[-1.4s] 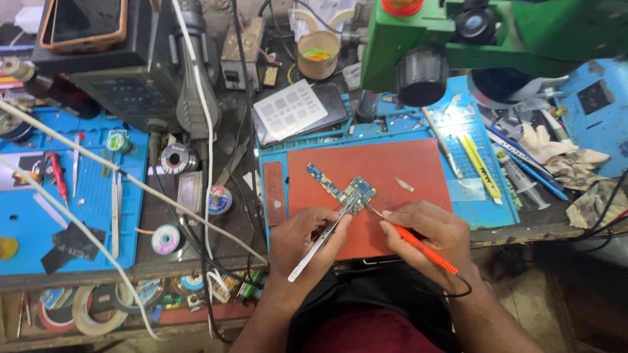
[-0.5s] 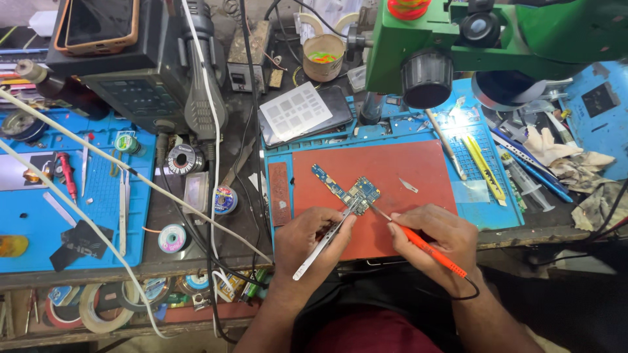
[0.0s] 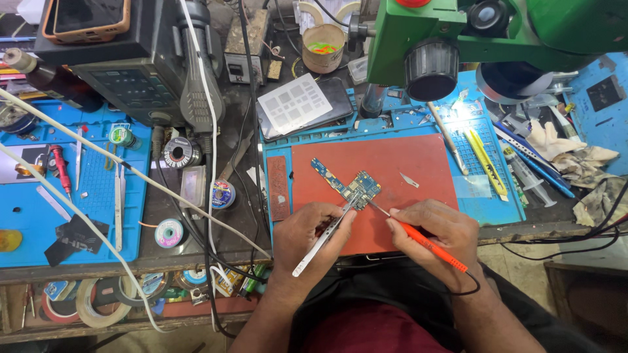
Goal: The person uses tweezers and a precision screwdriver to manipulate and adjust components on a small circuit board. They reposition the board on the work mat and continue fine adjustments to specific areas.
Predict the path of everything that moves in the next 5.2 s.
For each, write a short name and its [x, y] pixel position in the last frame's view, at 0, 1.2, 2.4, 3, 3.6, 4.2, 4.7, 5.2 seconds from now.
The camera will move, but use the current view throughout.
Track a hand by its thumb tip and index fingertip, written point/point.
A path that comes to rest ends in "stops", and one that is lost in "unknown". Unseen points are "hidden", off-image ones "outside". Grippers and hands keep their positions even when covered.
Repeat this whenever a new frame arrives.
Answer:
silver metal tweezers: [323, 239] [322, 238] [321, 237] [321, 238] [321, 235] [313, 250] [319, 239] [327, 236]
red-handled corded probe: [428, 243] [425, 240] [417, 240] [416, 239] [417, 241] [418, 233] [416, 240] [421, 238]
left hand: [352, 215]/[337, 213] [349, 213]/[334, 211] [347, 212]/[331, 210] [346, 212]/[331, 210] [348, 211]/[334, 210] [333, 239]/[321, 238] [345, 214]/[333, 210] [354, 213]/[340, 211]
right hand: [392, 223]/[394, 212] [389, 222]/[391, 209] [382, 223]/[382, 207] [381, 221]/[382, 206] [386, 222]/[386, 207] [390, 225]/[395, 218] [384, 219]/[386, 210] [388, 216]/[391, 205]

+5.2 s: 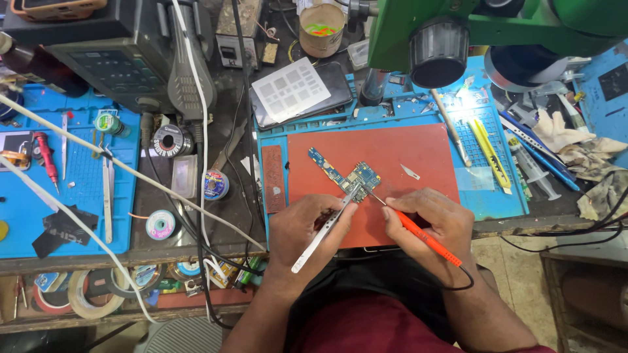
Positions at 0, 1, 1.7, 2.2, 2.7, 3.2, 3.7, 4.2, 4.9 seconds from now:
left hand: [352, 208]/[338, 205] [346, 206]/[332, 204] [346, 207]/[330, 203] [348, 205]/[332, 202] [350, 210]/[334, 206] [344, 208]/[329, 208] stops

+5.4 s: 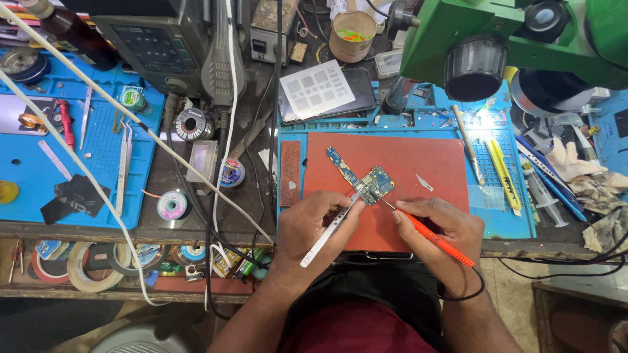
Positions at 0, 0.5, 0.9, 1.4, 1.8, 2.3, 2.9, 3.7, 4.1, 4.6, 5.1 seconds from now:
silver metal tweezers: [332, 227] [332, 227] [331, 227] [332, 225] [332, 226] [333, 227] [335, 228] [337, 224] [334, 218] [335, 216] [340, 215]
red-handled corded probe: [433, 237] [430, 236] [431, 236] [433, 239] [436, 241] [439, 241] [440, 245] [440, 247] [467, 228] [452, 231] [455, 232]
left hand: [359, 207]/[346, 203] [361, 206]/[347, 201] [361, 204]/[345, 199] [363, 204]/[347, 199] [363, 205]/[347, 201] [363, 204]/[348, 201] [365, 206]/[352, 205] [368, 207]/[355, 204] [371, 211]/[350, 199] [366, 204]/[353, 196] [369, 206]/[356, 196]
right hand: [397, 214]/[401, 202] [396, 215]/[399, 202] [397, 211]/[401, 200] [399, 217]/[402, 202] [402, 216]/[404, 203] [404, 214]/[407, 205] [405, 218]/[408, 207] [408, 222]/[409, 212] [429, 209]/[435, 196] [416, 211]/[419, 203] [419, 206]/[423, 201]

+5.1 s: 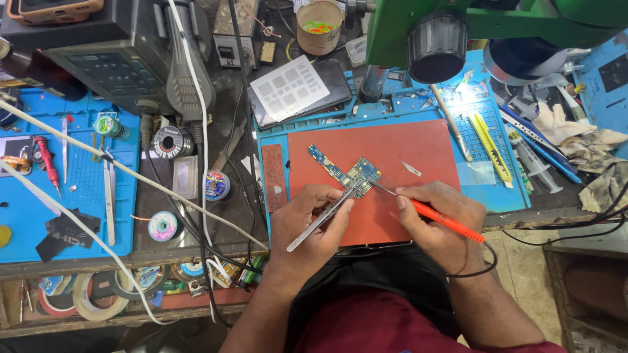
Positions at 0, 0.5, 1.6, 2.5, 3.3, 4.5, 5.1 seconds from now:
red-handled corded probe: [440, 219] [436, 221] [441, 216] [436, 225] [432, 229] stops
right hand: [402, 196]/[404, 191] [396, 203]/[398, 194] [402, 194]/[404, 189] [398, 203]/[400, 198] [393, 206]/[396, 198] [391, 210]/[391, 200] [394, 205]/[394, 194]

